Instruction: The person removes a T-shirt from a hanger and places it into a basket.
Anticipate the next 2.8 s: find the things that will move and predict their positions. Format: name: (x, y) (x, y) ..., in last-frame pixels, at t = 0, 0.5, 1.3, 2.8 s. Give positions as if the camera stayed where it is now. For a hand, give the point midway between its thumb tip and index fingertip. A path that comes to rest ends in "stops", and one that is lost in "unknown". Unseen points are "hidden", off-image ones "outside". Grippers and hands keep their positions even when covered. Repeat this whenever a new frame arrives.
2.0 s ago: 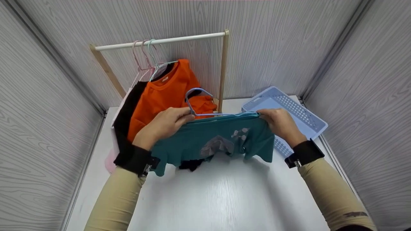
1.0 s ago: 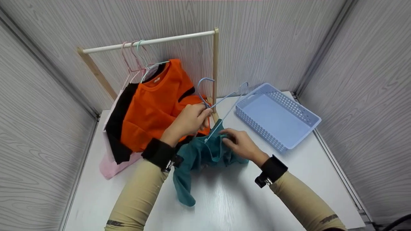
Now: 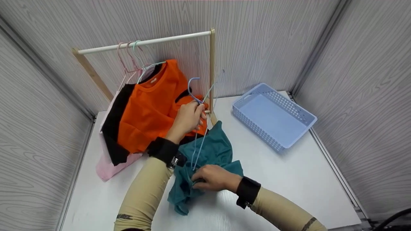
teal T-shirt: (205, 160) (202, 165) (202, 165) (208, 169)
blue hanger: (205, 112) (193, 114) (196, 78) (208, 71)
left hand: (202, 105) (190, 109) (195, 59) (185, 131)
right hand: (193, 183) (206, 174) (234, 165) (218, 172)

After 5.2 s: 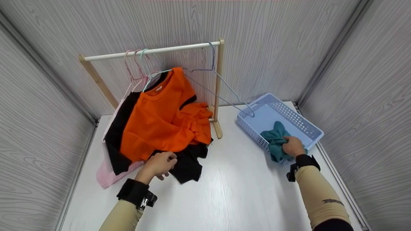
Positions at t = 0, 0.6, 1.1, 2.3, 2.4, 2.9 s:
teal T-shirt: (278, 141) (267, 149) (267, 151) (276, 146) stops
orange T-shirt: (164, 118) (164, 118) (164, 118) (161, 108) (159, 110) (159, 134)
mint green hanger: (150, 76) (150, 76) (150, 76) (143, 61) (140, 63) (154, 97)
light blue plastic basket: (279, 127) (274, 140) stops
left hand: (175, 156) (176, 152) (152, 122) (125, 86) (121, 89) (121, 114)
right hand: (281, 137) (272, 144) (270, 144) (247, 150) (247, 151) (245, 143)

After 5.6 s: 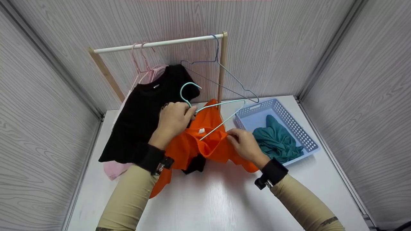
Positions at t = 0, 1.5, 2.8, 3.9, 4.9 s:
orange T-shirt: (205, 146) (203, 169) (200, 158) (219, 164) (227, 150)
mint green hanger: (200, 114) (189, 104) (207, 71) stops
left hand: (192, 109) (187, 87) (188, 92) (183, 140) (179, 144)
right hand: (222, 132) (228, 158) (212, 161) (221, 168) (234, 144)

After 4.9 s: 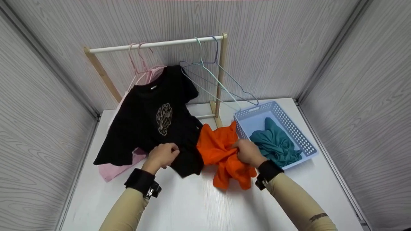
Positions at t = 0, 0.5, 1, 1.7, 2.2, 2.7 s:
orange T-shirt: (225, 154) (258, 135) (284, 124) (274, 141) (273, 140) (276, 141)
left hand: (176, 147) (176, 148) (178, 149) (178, 151) (168, 133) unknown
right hand: (232, 147) (270, 116) (294, 109) (264, 150) (266, 147) unknown

